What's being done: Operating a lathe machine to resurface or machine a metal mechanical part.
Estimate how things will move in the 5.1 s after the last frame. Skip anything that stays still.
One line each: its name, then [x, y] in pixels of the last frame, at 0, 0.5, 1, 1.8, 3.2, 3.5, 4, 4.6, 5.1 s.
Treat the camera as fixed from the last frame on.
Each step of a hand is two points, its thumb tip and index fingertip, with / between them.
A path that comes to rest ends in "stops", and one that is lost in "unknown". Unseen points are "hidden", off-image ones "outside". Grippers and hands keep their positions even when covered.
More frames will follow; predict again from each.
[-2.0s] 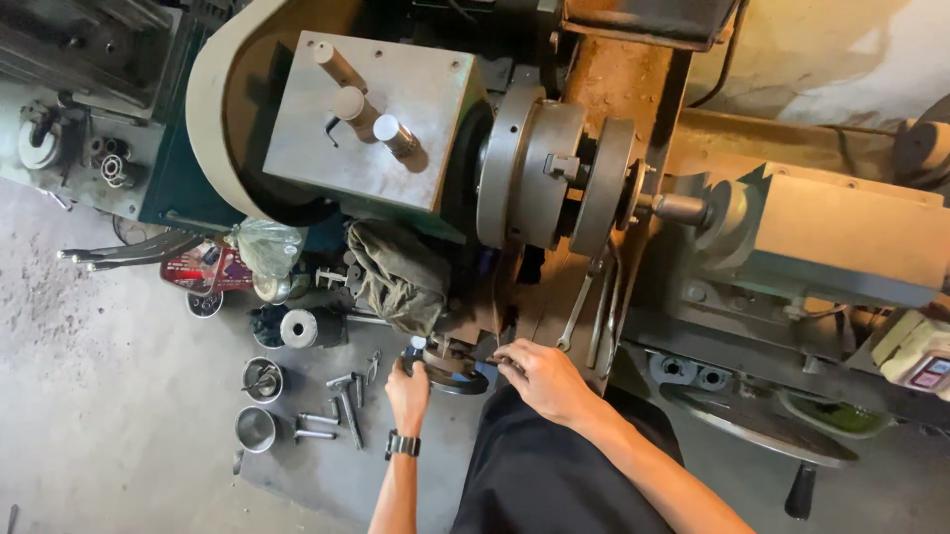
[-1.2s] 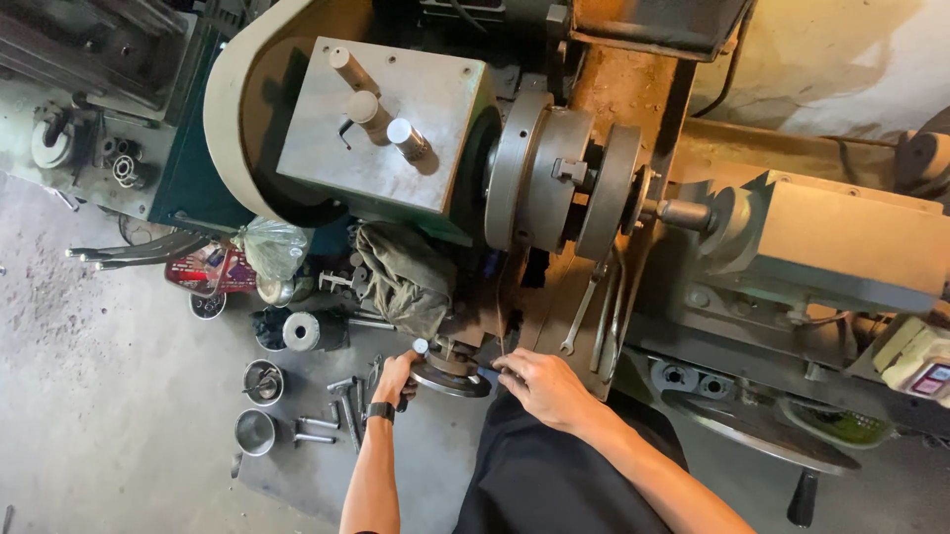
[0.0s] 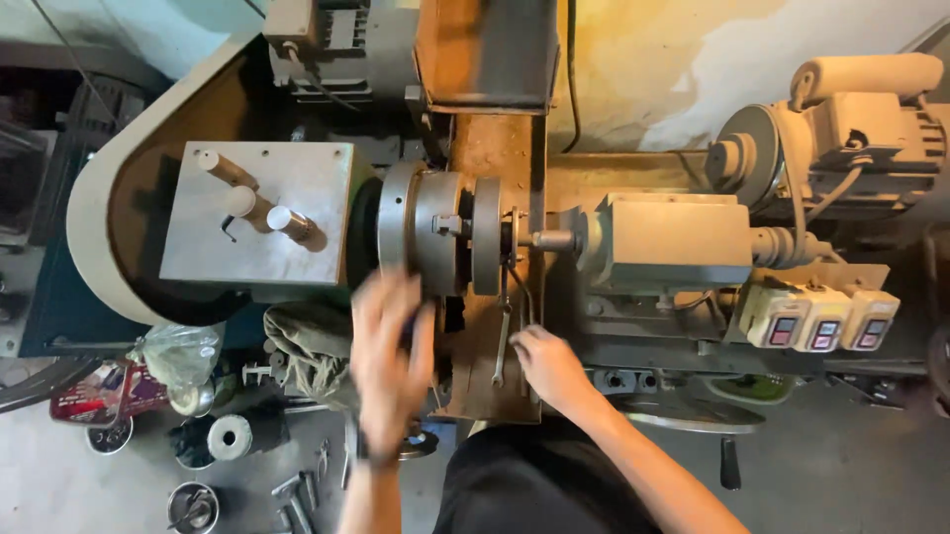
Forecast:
round steel lathe chuck assembly: [435, 233] [440, 220] [440, 228] [455, 219] [436, 221] [439, 227] [442, 222] [443, 231] [443, 231]
straight steel rod: [524, 329] [535, 343] [545, 357] [470, 391] [531, 381] [530, 377] [531, 386] [482, 382] [467, 387]
small metal lathe handwheel: [410, 444] [410, 444] [410, 444] [390, 435] outside outside outside [395, 437] [406, 439]
left hand: [426, 308]/[416, 285] [418, 167]/[399, 167] [415, 260]/[382, 237] [361, 421]/[336, 434] [419, 157]/[394, 168] [422, 295]/[388, 273] [428, 170]/[393, 155] [374, 423]/[329, 431] [380, 424]/[368, 432]
right hand: [517, 345]/[514, 337] [505, 363]/[504, 357] [522, 364]/[514, 349] [477, 396]/[472, 376] [508, 367]/[512, 371] [506, 365]/[509, 371] [511, 376]/[511, 379] [485, 382]/[485, 381] [474, 389]/[475, 387]

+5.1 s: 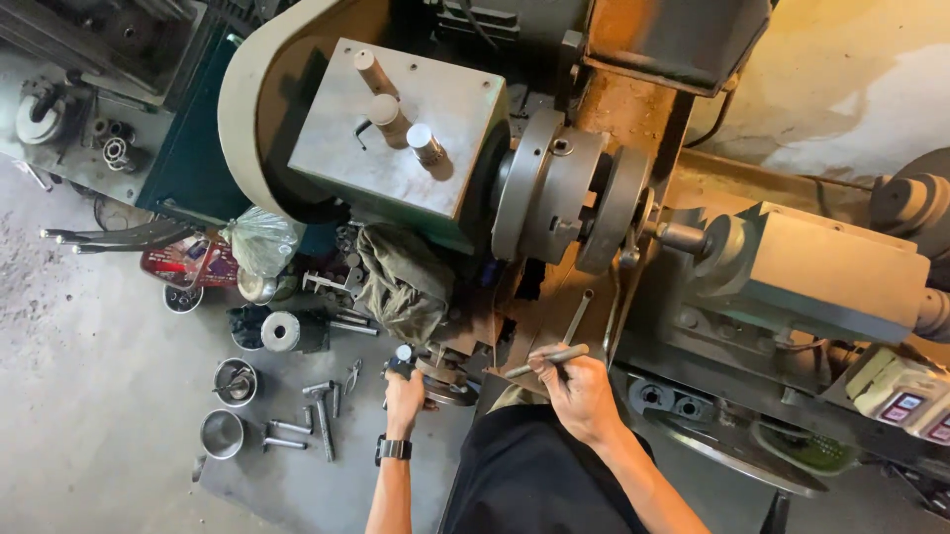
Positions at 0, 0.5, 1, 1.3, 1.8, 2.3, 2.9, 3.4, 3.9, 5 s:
round steel lathe chuck assembly: [564, 196] [564, 196] [560, 188] [554, 193] [554, 185] [569, 189] [549, 191] [544, 190] [540, 192] [558, 189]
straight steel rod: [548, 360] [552, 365] [577, 368] [579, 365] [585, 366] [579, 362] [694, 100] [657, 108] [607, 330] [577, 360]
small metal lathe handwheel: [441, 390] [477, 408] [477, 408] [477, 408] [477, 408] [477, 408] [477, 408] [477, 408] [477, 408] [438, 383]
left hand: [417, 369]/[403, 373] [530, 208]/[505, 164] [521, 192]/[495, 151] [506, 269]/[463, 236] [522, 187]/[496, 154] [528, 190]/[508, 147] [545, 122]/[509, 127] [545, 121]/[510, 120] [500, 262]/[475, 235] [406, 365]/[385, 374]
right hand: [535, 362]/[535, 361] [545, 365]/[542, 367] [566, 362]/[564, 368] [569, 362]/[565, 363] [574, 363]/[570, 364] [572, 359]/[569, 362] [702, 69]/[695, 87] [645, 98]/[651, 130] [601, 328]/[594, 329] [571, 356]/[562, 360]

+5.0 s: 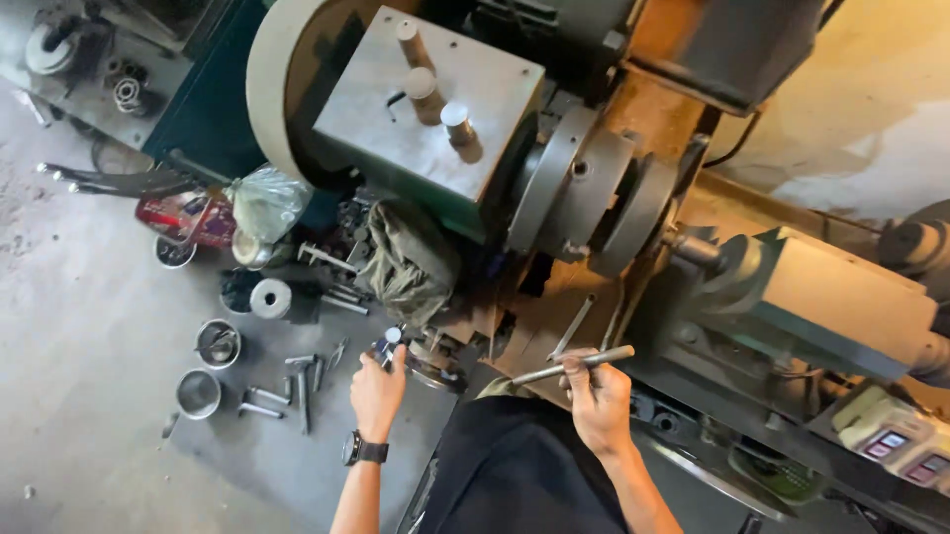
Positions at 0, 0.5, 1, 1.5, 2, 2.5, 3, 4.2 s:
round steel lathe chuck assembly: [586, 193] [586, 193] [586, 193] [566, 191] [580, 192] [558, 192] [585, 195] [572, 200]
straight steel rod: [573, 365] [567, 368] [567, 368] [617, 363] [597, 364] [587, 375] [557, 362] [579, 371]
small metal lathe handwheel: [430, 371] [431, 374] [468, 392] stops
left hand: [401, 349]/[379, 355] [408, 351]/[389, 360] [490, 290]/[477, 258] [575, 124]/[544, 115] [539, 232]/[514, 195] [527, 219]/[504, 182] [441, 317]/[438, 303] [556, 178]/[545, 143]
right hand: [568, 361]/[558, 363] [561, 365]/[552, 366] [563, 363]/[556, 369] [612, 357]/[602, 365] [594, 357]/[587, 362] [579, 368]/[575, 377] [551, 358]/[548, 359] [573, 366]/[568, 372]

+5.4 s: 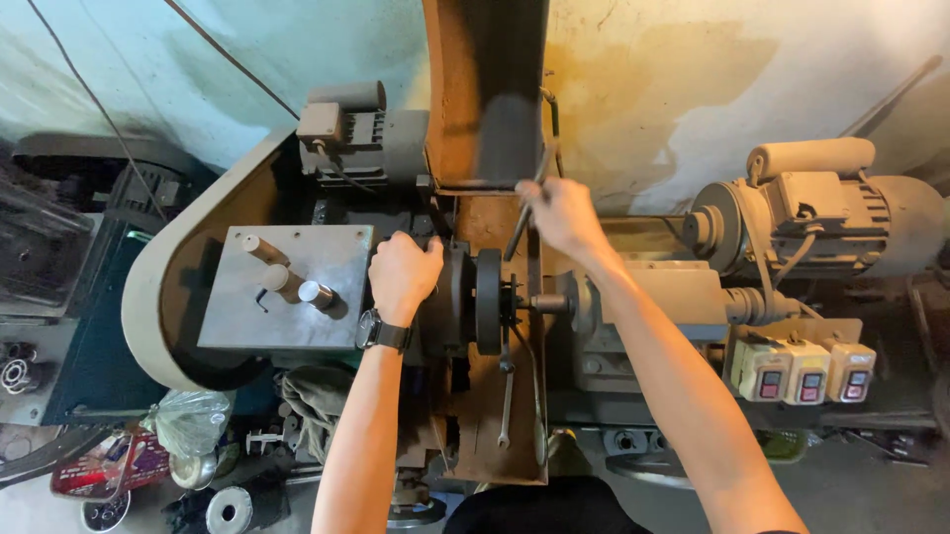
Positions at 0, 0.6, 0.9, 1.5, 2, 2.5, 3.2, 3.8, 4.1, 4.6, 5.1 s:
straight steel rod: [530, 202] [596, 324] [581, 376] [599, 375] [523, 212] [522, 209] [597, 217] [594, 206] [516, 208] [510, 200] [579, 205]
left hand: [437, 239]/[407, 252] [427, 360]/[393, 339] [408, 330]/[371, 311] [426, 379]/[393, 359] [429, 234]/[407, 244] [437, 237]/[402, 248] [430, 375]/[399, 355] [426, 242]/[407, 229] [428, 235]/[405, 248] [437, 234]/[403, 247] [421, 239]/[396, 238]
right hand: [524, 182]/[531, 207] [594, 316]/[583, 324] [579, 371]/[569, 376] [595, 368]/[583, 373] [522, 186]/[528, 205] [515, 186]/[525, 208] [594, 207]/[591, 208] [586, 196]/[581, 199] [506, 194]/[521, 210] [497, 186]/[514, 205] [574, 192]/[580, 205]

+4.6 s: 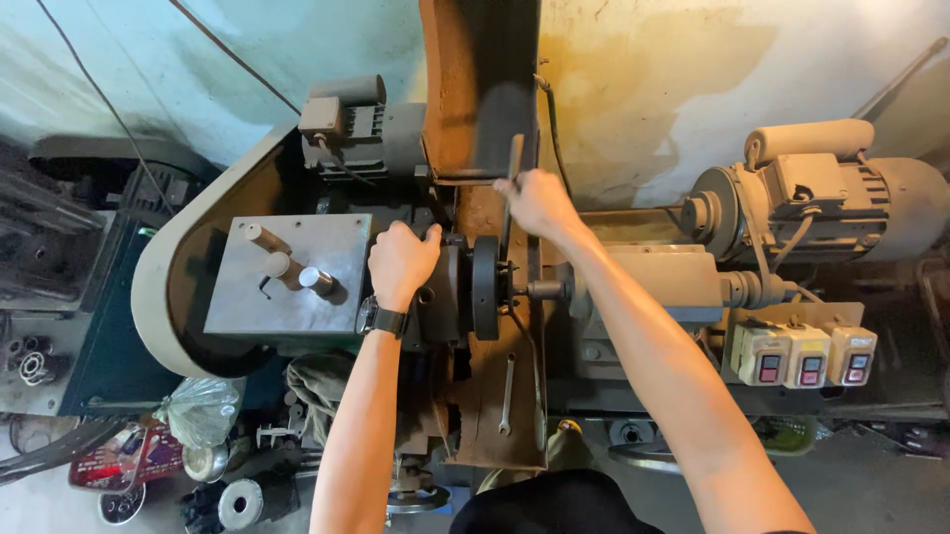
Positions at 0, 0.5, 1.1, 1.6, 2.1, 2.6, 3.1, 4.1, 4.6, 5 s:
straight steel rod: [511, 194] [578, 198] [582, 209] [583, 210] [594, 207] [522, 192] [577, 204] [575, 216] [555, 200] [537, 197]
left hand: [438, 228]/[406, 241] [423, 233]/[399, 231] [427, 348]/[392, 332] [421, 308]/[388, 289] [423, 238]/[399, 238] [435, 235]/[408, 251] [421, 259]/[397, 244] [425, 341]/[383, 325] [434, 238]/[413, 253] [436, 240]/[412, 256]
right hand: [497, 180]/[515, 199] [573, 185]/[580, 198] [576, 200]/[573, 199] [578, 200]/[577, 206] [583, 200]/[581, 203] [522, 178]/[517, 187] [567, 200]/[568, 205] [567, 207]/[568, 212] [549, 192]/[545, 201] [533, 188]/[531, 197]

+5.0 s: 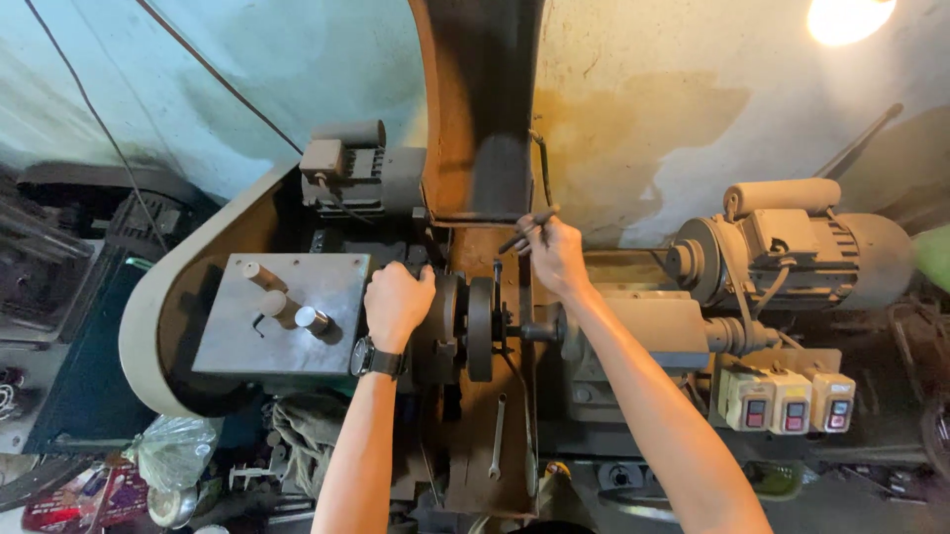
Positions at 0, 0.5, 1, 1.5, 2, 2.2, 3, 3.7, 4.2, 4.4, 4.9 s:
straight steel rod: [528, 230] [563, 244] [565, 246] [560, 249] [564, 248] [560, 252] [549, 239] [503, 242] [552, 223] [579, 246] [575, 250]
left hand: [429, 269]/[405, 285] [417, 366]/[381, 346] [431, 256]/[404, 253] [414, 389]/[376, 372] [410, 328]/[378, 304] [416, 384]/[378, 363] [421, 266]/[397, 278] [435, 257]/[413, 267] [427, 260]/[406, 266] [418, 272]/[397, 268] [421, 394]/[390, 381]
right hand: [525, 221]/[522, 230] [561, 231]/[556, 241] [562, 233]/[559, 243] [557, 235]/[552, 246] [562, 235]/[557, 246] [558, 238]/[553, 249] [549, 222]/[542, 234] [492, 227]/[500, 248] [546, 209]/[542, 224] [575, 230]/[572, 234] [573, 236]/[569, 236]

